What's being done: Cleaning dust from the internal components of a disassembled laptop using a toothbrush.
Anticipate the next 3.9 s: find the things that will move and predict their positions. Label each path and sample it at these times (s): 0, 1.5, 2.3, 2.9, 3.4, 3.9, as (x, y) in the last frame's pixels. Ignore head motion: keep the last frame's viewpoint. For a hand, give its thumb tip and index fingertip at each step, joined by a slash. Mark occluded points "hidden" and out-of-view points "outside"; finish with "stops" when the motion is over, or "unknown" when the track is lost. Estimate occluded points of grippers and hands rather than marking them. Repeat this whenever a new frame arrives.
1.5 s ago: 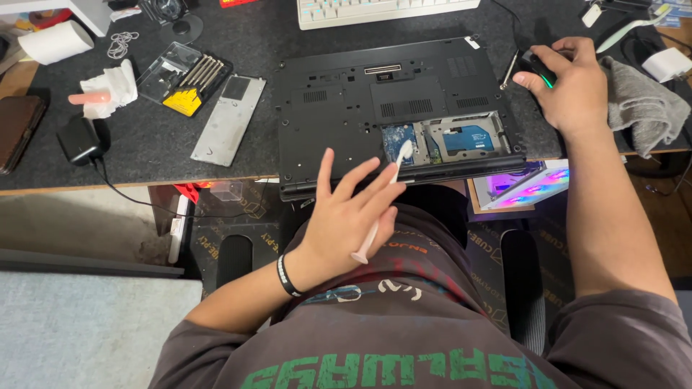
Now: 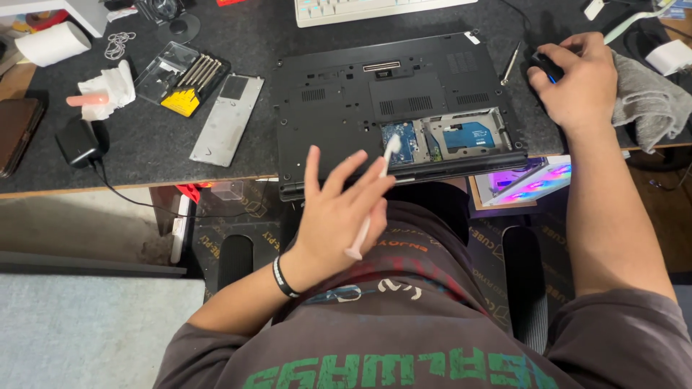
pale pink toothbrush: (374, 198) (373, 198) (378, 202) (377, 199) (388, 191) (408, 181)
black RGB computer mouse: (551, 70) (564, 66) (565, 68) (566, 67) (568, 74) (568, 74)
left hand: (380, 203)/(389, 177) (381, 206)/(390, 178) (386, 211)/(392, 183) (385, 205)/(390, 180) (411, 191)/(397, 165) (418, 258)/(417, 217)
right hand: (538, 71)/(543, 50) (538, 69)/(554, 42) (548, 66)/(555, 47) (547, 66)/(555, 46) (431, 277)/(450, 199) (412, 240)/(404, 200)

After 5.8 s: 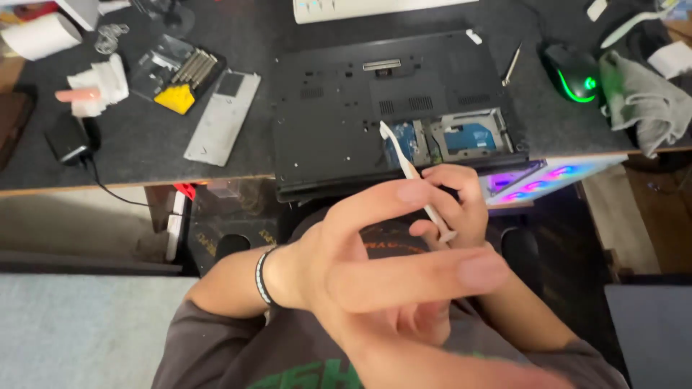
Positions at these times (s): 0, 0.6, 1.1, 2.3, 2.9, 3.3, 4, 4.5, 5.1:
pale pink toothbrush: (415, 179) (413, 169) (434, 175) (463, 195) (440, 188) (456, 196) (463, 183) (436, 182) (435, 173)
left hand: (433, 267)/(516, 341) (427, 324)/(394, 312) (327, 183)/(320, 181) (318, 174)/(315, 160) stops
right hand: (410, 225)/(416, 185) (411, 205)/(406, 174) (427, 184)/(424, 160) (461, 200)/(446, 188) (448, 202)/(430, 188) (459, 205)/(441, 190) (466, 191)/(449, 176) (446, 192)/(431, 179) (447, 185)/(431, 173)

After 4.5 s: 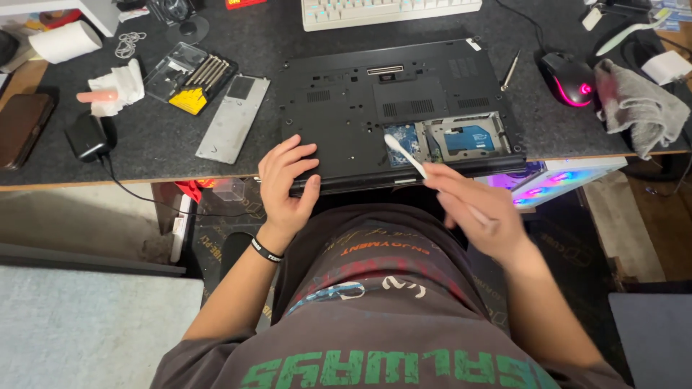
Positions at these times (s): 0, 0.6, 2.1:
pale pink toothbrush: (436, 182) (435, 173) (468, 187)
right hand: (445, 192)/(432, 179) (446, 185)/(432, 173) (469, 199)/(456, 183)

